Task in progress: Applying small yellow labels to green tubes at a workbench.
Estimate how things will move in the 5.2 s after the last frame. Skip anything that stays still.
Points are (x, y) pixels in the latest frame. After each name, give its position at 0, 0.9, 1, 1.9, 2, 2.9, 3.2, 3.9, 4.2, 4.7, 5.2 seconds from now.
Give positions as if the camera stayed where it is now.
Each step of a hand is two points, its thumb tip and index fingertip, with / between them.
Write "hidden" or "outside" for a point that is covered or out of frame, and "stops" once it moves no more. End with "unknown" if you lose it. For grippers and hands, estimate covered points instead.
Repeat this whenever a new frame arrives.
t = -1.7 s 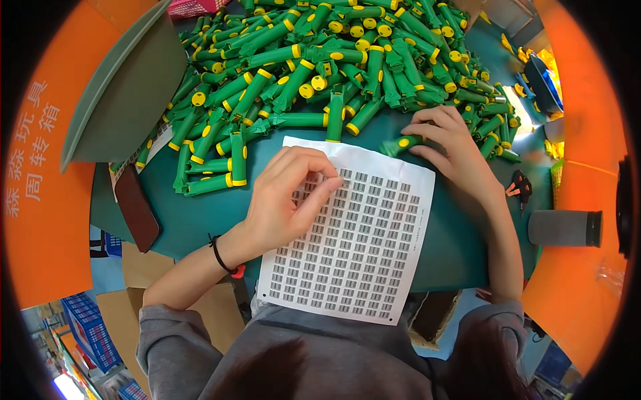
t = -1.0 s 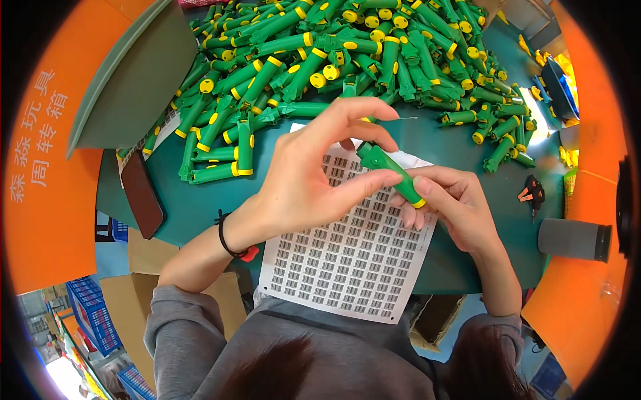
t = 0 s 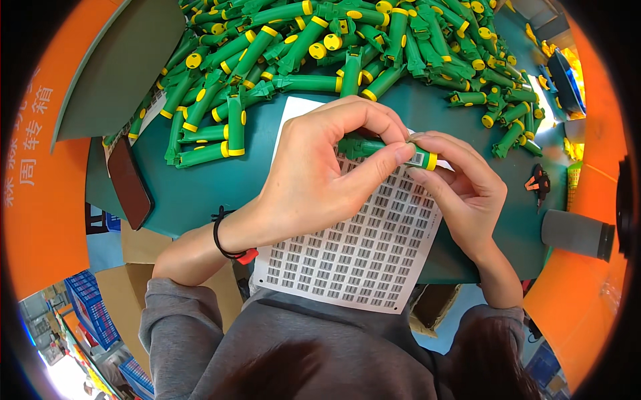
green tube with yellow cap: (389, 153) (386, 158) (385, 158) (387, 159) (387, 159) (388, 170) (392, 166) (67, 46) hidden hidden hidden
small barcode sticker: (416, 158) (415, 163) (414, 162) (414, 163) (413, 163) (405, 173) (406, 168) hidden hidden hidden hidden
left hand: (399, 156)/(397, 146) (394, 156)/(397, 136) (395, 159)/(397, 140) (396, 157)/(391, 146) (397, 159)/(391, 145) (399, 144)/(401, 159) (406, 158)/(403, 167) unknown
right hand: (418, 177)/(420, 139) (418, 181)/(419, 141) (417, 181)/(417, 141) (416, 182)/(419, 143) (417, 182)/(420, 143) (412, 187)/(414, 153) (413, 187)/(415, 150) (431, 180)/(443, 148) (439, 136)/(424, 137) (420, 169)/(403, 164) (457, 122)/(458, 101)

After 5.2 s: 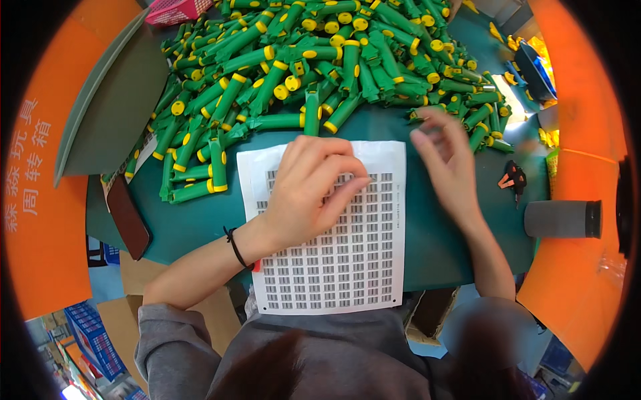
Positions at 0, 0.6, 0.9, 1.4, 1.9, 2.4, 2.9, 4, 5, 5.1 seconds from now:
green tube with yellow cap: (427, 113) (411, 134) (370, 171) (356, 188) (351, 191) (356, 195) (352, 192) hidden hidden hidden
green tube with yellow cap: (343, 114) (343, 114) (343, 114) (343, 114) (343, 114) (343, 114) (343, 114) (343, 114) (343, 114) (318, 124)
small barcode sticker: hidden (366, 121) (355, 114) (378, 191) (373, 191) (376, 194) hidden hidden hidden hidden
left hand: (354, 179)/(355, 171) (364, 177)/(352, 130) (356, 184)/(335, 113) (365, 194)/(363, 184) (361, 193)/(359, 184) (364, 201)/(356, 160) (374, 184)/(371, 194) (346, 194)/(353, 159) (349, 200)/(352, 190) (350, 203)/(354, 193)
right hand: (419, 137)/(419, 117) (414, 151)/(418, 127) (384, 190)/(387, 160) (382, 199)/(377, 166) (376, 204)/(370, 172) (382, 207)/(373, 176) (375, 208)/(369, 170) (379, 188)/(368, 185) (355, 130)/(328, 109) (342, 134)/(313, 121)

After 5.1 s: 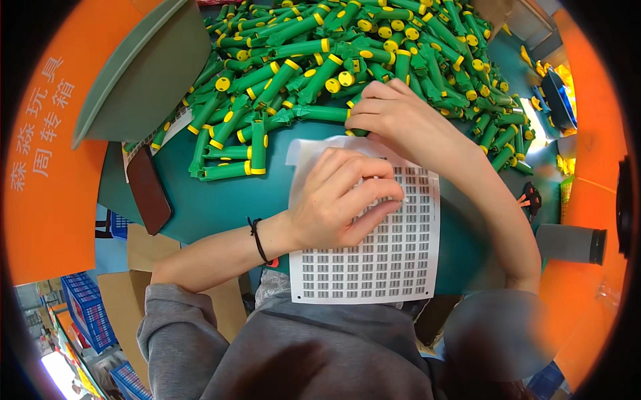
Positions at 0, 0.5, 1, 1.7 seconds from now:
green tube with yellow cap: (361, 122) (403, 153) (400, 177) (392, 180)
left hand: (385, 202)/(393, 193) (387, 162)/(387, 149) (411, 181)/(411, 172) (405, 183)/(407, 175)
right hand: (382, 135)/(357, 119) (433, 162)/(423, 139) (419, 196)/(421, 162) (414, 198)/(416, 164)

